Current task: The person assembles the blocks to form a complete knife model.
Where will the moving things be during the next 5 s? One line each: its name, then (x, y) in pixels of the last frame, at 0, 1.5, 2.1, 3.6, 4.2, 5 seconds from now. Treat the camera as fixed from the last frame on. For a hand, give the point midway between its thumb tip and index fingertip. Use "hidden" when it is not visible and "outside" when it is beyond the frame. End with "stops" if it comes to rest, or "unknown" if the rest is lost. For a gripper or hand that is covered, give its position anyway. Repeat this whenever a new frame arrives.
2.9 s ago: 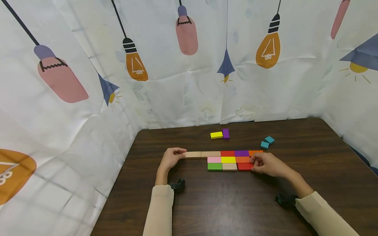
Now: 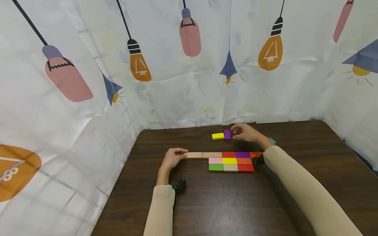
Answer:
purple rectangular block: (227, 134) (228, 138) (229, 139) (232, 155) (228, 167) (220, 176)
right hand: (227, 134) (224, 139) (228, 140) (231, 158) (228, 172) (220, 180)

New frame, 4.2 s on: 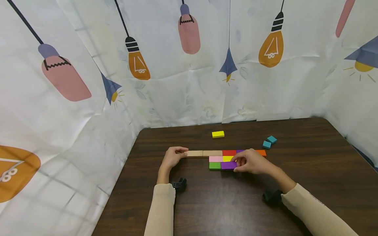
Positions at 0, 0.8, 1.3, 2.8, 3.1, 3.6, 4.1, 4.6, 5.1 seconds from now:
purple rectangular block: (229, 166) (221, 174) (219, 175) (216, 172) stops
right hand: (229, 170) (221, 178) (218, 179) (216, 175) stops

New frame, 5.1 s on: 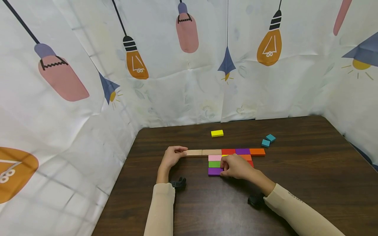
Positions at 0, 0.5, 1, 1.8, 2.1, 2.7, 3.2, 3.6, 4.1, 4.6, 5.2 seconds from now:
yellow rectangular block: (217, 133) (217, 133) (217, 133) (217, 133) (217, 133) (217, 133) (218, 135) (217, 135) (218, 136) (220, 134) (224, 140)
right hand: (216, 174) (217, 168) (217, 144) (217, 132) (217, 132) (216, 133) (217, 135) (217, 136) (217, 136) (220, 136) (224, 142)

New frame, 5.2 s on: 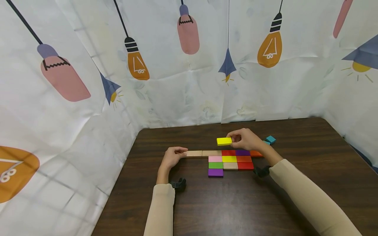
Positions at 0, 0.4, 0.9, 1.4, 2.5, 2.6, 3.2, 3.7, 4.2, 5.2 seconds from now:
yellow rectangular block: (224, 141) (229, 149) (234, 159) (235, 170) (235, 173) (234, 174) (233, 173) stops
right hand: (225, 143) (229, 151) (235, 162) (235, 172) (236, 176) (236, 176) (234, 176) (232, 175) (232, 175) (248, 152)

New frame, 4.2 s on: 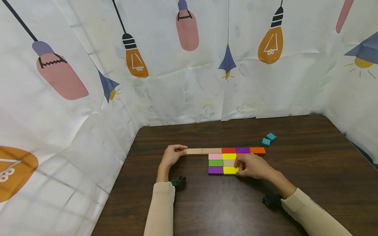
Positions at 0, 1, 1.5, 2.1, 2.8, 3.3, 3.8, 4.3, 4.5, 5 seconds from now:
small teal block: (271, 136) (271, 136) (271, 136) (271, 136) (270, 136) (271, 137) (272, 135) (272, 140) (269, 146) (263, 155)
right hand: (232, 173) (248, 149) (268, 135) (270, 134) (268, 136) (268, 138) (269, 137) (270, 141) (267, 148) (262, 157)

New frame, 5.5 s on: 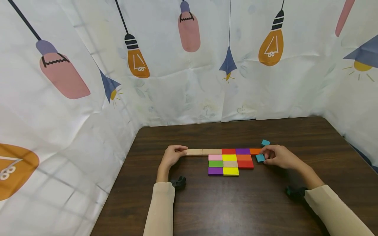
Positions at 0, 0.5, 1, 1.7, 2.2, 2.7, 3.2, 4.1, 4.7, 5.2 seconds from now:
small teal block: (266, 143) (266, 143) (266, 143) (266, 143) (266, 143) (266, 143) (266, 143) (273, 147) (269, 151) (262, 163)
right hand: (259, 160) (258, 160) (256, 160) (254, 160) (259, 151) (266, 144) (264, 146) (271, 149) (269, 154) (261, 166)

